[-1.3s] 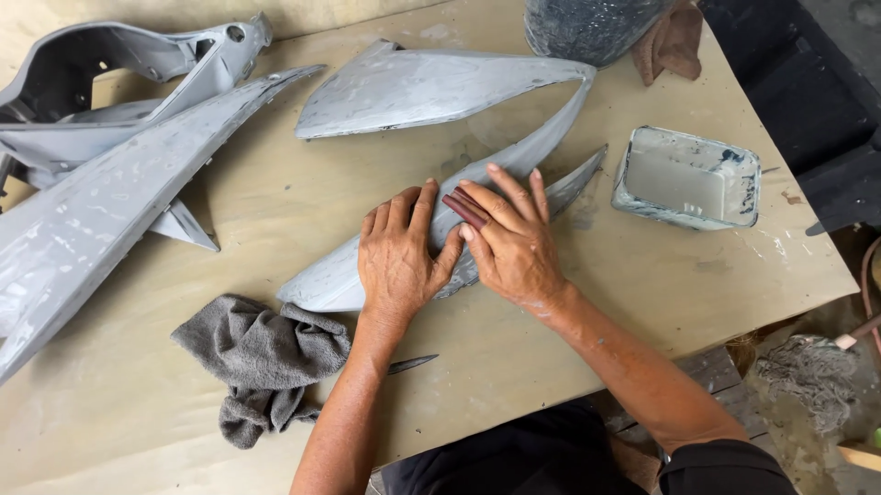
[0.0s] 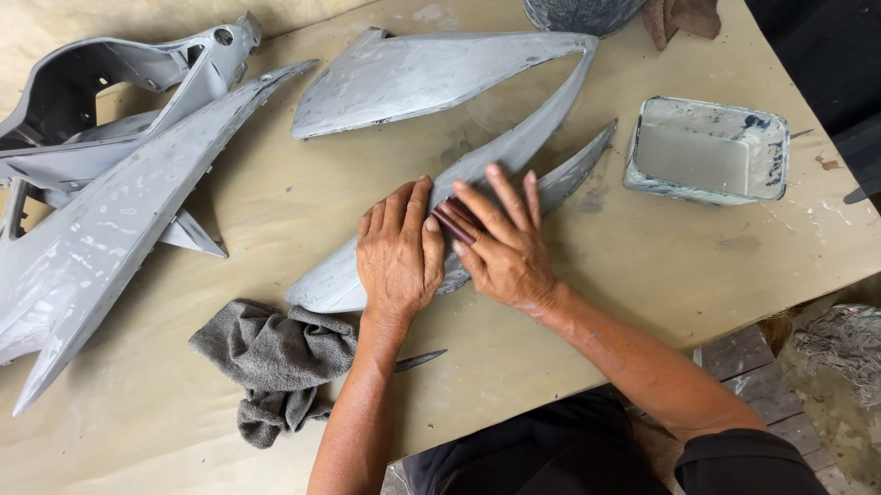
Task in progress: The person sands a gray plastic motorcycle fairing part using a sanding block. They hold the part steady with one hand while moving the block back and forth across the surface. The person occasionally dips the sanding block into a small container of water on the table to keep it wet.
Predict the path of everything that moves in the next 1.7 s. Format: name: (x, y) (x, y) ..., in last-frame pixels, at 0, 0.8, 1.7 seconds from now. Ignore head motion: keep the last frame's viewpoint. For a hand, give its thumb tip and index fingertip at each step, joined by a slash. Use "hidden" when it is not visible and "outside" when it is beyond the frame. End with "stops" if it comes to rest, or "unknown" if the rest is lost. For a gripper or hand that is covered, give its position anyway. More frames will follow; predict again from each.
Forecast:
reddish-brown sanding block: (456, 221) (494, 174) (498, 163)
right hand: (456, 237)/(442, 204) (493, 188)/(485, 167) (496, 178)/(491, 161)

